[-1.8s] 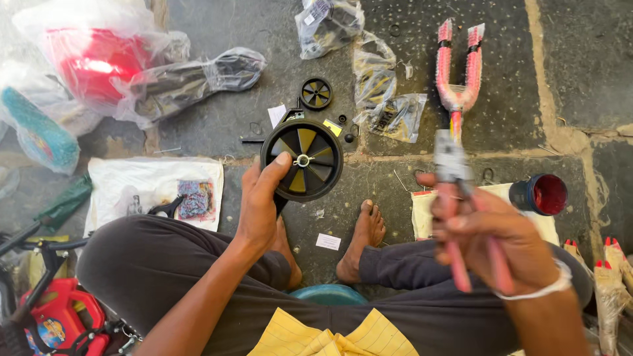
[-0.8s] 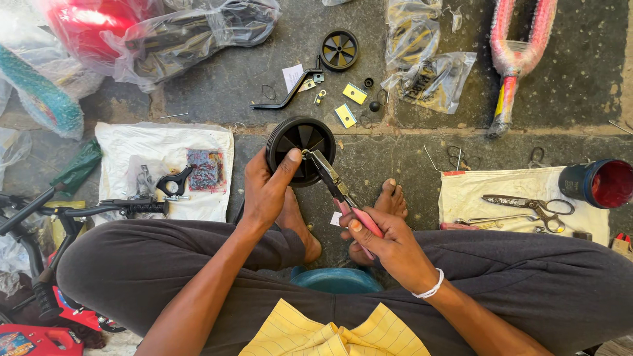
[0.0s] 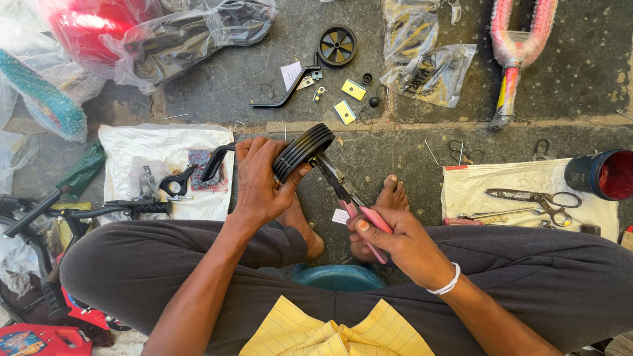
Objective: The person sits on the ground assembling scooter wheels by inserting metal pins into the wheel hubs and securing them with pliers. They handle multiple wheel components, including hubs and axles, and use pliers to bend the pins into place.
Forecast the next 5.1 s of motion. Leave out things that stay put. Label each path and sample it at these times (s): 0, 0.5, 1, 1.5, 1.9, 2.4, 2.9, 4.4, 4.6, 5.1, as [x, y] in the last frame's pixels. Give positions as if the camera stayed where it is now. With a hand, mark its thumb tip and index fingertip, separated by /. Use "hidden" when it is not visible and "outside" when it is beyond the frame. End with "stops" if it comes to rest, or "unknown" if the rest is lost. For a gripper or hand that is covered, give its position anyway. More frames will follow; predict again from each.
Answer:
black training wheel with bracket arm: [303, 152] [301, 149] [301, 150] [318, 174] [295, 155] [302, 163] [314, 177] [330, 198] [329, 208] [332, 203]
pink-handled pliers: [350, 203] [355, 202] [353, 201] [340, 248] [351, 279] [345, 262] [343, 273] [355, 298] [356, 305] [354, 300]
left hand: [310, 170]/[291, 151] [308, 166]/[289, 152] [308, 169]/[291, 152] [324, 185]/[303, 160] [292, 177]/[281, 144] [295, 181]/[297, 150] [301, 196]/[303, 159] [311, 219]/[318, 174] [314, 235]/[323, 193] [326, 228]/[327, 190]
right hand: [362, 223]/[351, 230] [362, 222]/[352, 223] [356, 224]/[357, 236] [332, 307]/[322, 324] [365, 337]/[357, 332] [395, 353]/[321, 280] outside/[335, 301] outside/[353, 341] outside/[360, 344] [401, 355]/[362, 346]

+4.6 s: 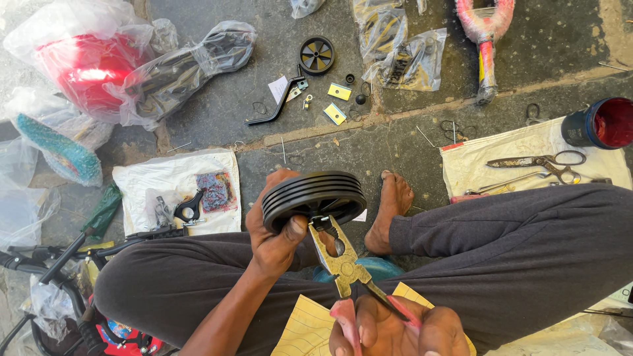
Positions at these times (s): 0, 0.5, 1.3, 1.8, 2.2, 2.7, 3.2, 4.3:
black training wheel with bracket arm: [314, 200] [316, 194] [324, 190] [331, 198] [345, 186] [320, 166] [345, 201] [178, 98]
pink-handled pliers: [356, 288] [354, 283] [423, 251] [435, 251] [439, 238] [431, 248] [392, 284] [373, 170]
left hand: [303, 226]/[306, 188] [313, 218]/[310, 183] [326, 218]/[307, 183] [333, 220]/[312, 190] [344, 209]/[325, 184] [314, 191]/[309, 166] [348, 245]/[335, 191] [164, 113]/[187, 98]
right hand: [408, 342]/[366, 324] [405, 326]/[367, 326] [423, 303]/[428, 288] [426, 307]/[437, 292] [436, 305]/[452, 313] [425, 343]/[384, 300] outside/[367, 339] [368, 186]/[370, 189]

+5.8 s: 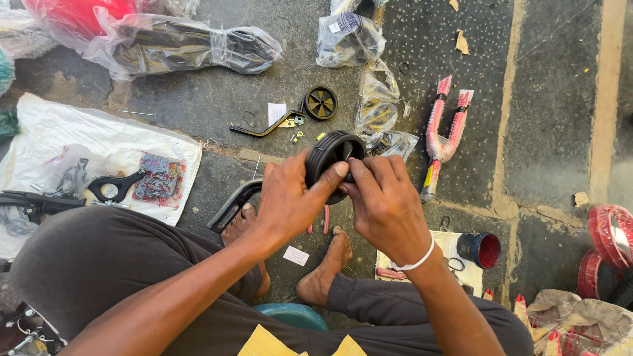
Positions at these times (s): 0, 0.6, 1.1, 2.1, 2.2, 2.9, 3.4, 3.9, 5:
black training wheel with bracket arm: [334, 163] [307, 143] [300, 149] [325, 163] [323, 162] [315, 157] [323, 150] [294, 144] outside
pink-handled pliers: [318, 218] [320, 195] [355, 189] [384, 146] [384, 151] [345, 190] [348, 182] [341, 193] [262, 232]
small black hub cap: [348, 174] [316, 141] [311, 146] [339, 165] [338, 165] hidden hidden [302, 141] hidden
left hand: [345, 171]/[328, 167] [301, 136]/[312, 143] [299, 138]/[305, 142] [327, 161]/[319, 153] [327, 159]/[323, 152] [319, 153]/[323, 152] [317, 150]/[324, 152] [293, 138]/[294, 139] outside
right hand: [343, 183]/[347, 155] [307, 206]/[331, 191] [337, 217]/[369, 180] [345, 170]/[358, 163] [342, 172]/[356, 162] [340, 220]/[364, 193] [348, 202]/[373, 182] [320, 209]/[340, 203] unknown

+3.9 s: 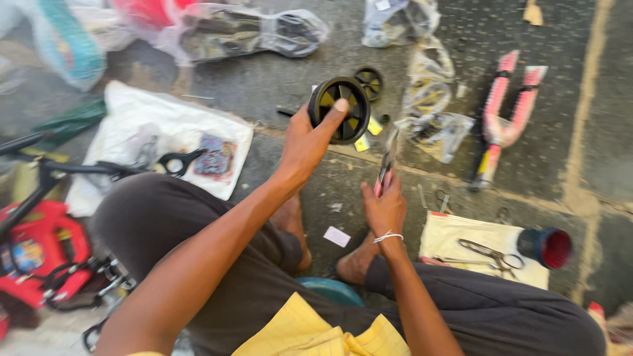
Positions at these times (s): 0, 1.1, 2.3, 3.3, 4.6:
black training wheel with bracket arm: [339, 111] outside hidden hidden hidden
pink-handled pliers: [387, 168] [300, 201] stops
black training wheel: [368, 83] [368, 83] [348, 86] [311, 125] [294, 136]
bent black bracket arm: [289, 113] [289, 113] [307, 59] [281, 146] hidden
left hand: [339, 103]/[340, 107] outside [292, 110]/[294, 93] [303, 155]/[310, 151] [300, 160]/[291, 162]

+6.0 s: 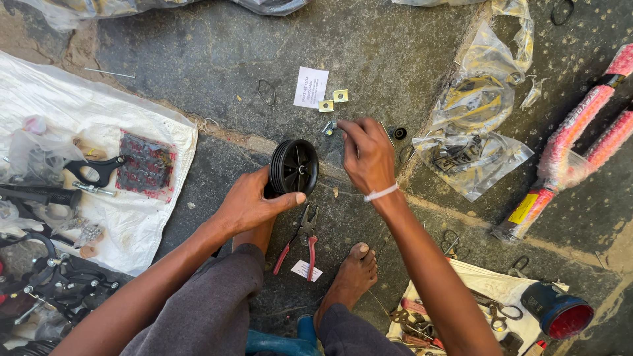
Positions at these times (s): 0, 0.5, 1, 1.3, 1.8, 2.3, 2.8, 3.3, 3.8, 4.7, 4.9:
pink-handled pliers: [301, 238] [301, 238] [301, 238] [301, 238] [301, 238] [301, 238] [301, 238] [315, 248] [335, 231] [351, 235] [354, 211]
black training wheel: [295, 169] [295, 168] [294, 168] [306, 166] [315, 169] [319, 172] [310, 160] [286, 149] [291, 165] [307, 193] [297, 174]
bent black bracket arm: hidden hidden hidden hidden [230, 213] [230, 211] [247, 209] [265, 207] [218, 175] [199, 160] [216, 192]
metal cotter pin: [326, 127] [322, 132] [325, 158] [328, 177] [327, 176] [323, 170] [319, 163] [291, 151] [298, 177] hidden hidden
left hand: [301, 200]/[287, 184] [304, 199]/[285, 185] [306, 199]/[285, 180] [314, 201]/[286, 183] [318, 203]/[291, 184] [317, 206]/[295, 186] [318, 200]/[301, 169] [275, 154]/[289, 153] [292, 178]/[289, 163] [299, 212]/[295, 172] [302, 190]/[290, 177]
right hand: [345, 136]/[338, 127] [335, 136]/[332, 125] [332, 148]/[335, 146] [335, 180]/[335, 173] [332, 179]/[338, 162] [333, 182]/[331, 176] [341, 194]/[344, 191] [312, 249]/[317, 246] [340, 271]/[332, 265] [354, 260]/[358, 249] [371, 249]/[373, 223]

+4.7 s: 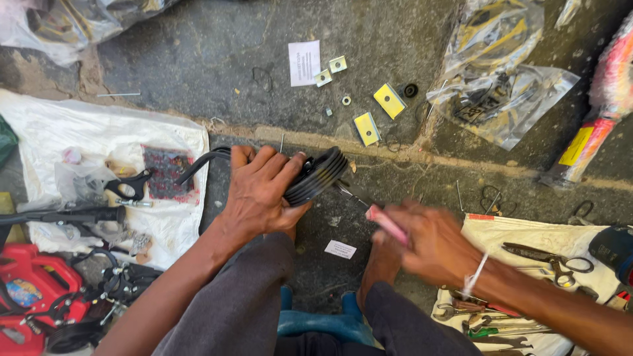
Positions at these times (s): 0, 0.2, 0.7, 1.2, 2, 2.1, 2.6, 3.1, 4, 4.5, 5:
pink-handled pliers: [374, 213] [372, 187] [359, 184] [354, 214] [335, 229] [336, 231] [333, 225] [350, 242] [357, 245] [363, 250] [342, 208]
black training wheel: [316, 176] [304, 158] [299, 152] [281, 127] [302, 146] [301, 145] [289, 133] [303, 151] [319, 171] [322, 174] [294, 145]
bent black bracket arm: [201, 163] [226, 191] [217, 199] hidden hidden hidden hidden hidden [251, 157] [246, 151] hidden
metal cotter pin: hidden hidden [312, 157] [287, 133] [307, 160] [307, 159] [297, 147] [310, 164] [328, 187] [331, 191] [304, 153]
left hand: [311, 197]/[300, 157] [311, 174]/[298, 163] [305, 164]/[289, 167] [265, 145]/[278, 135] [286, 164]/[300, 146] [283, 164]/[298, 148] [281, 160]/[283, 144] [300, 188]/[302, 139] [324, 222]/[322, 146] [331, 229]/[326, 145] [298, 166]/[300, 137]
right hand: [378, 239]/[383, 226] [396, 225]/[395, 196] [398, 214]/[397, 195] [349, 265]/[340, 265] [419, 329]/[305, 296] [422, 326]/[306, 297] [390, 316]/[352, 294] [421, 342]/[323, 299] [452, 334]/[334, 312] [446, 338]/[347, 326] [355, 248]/[347, 234]

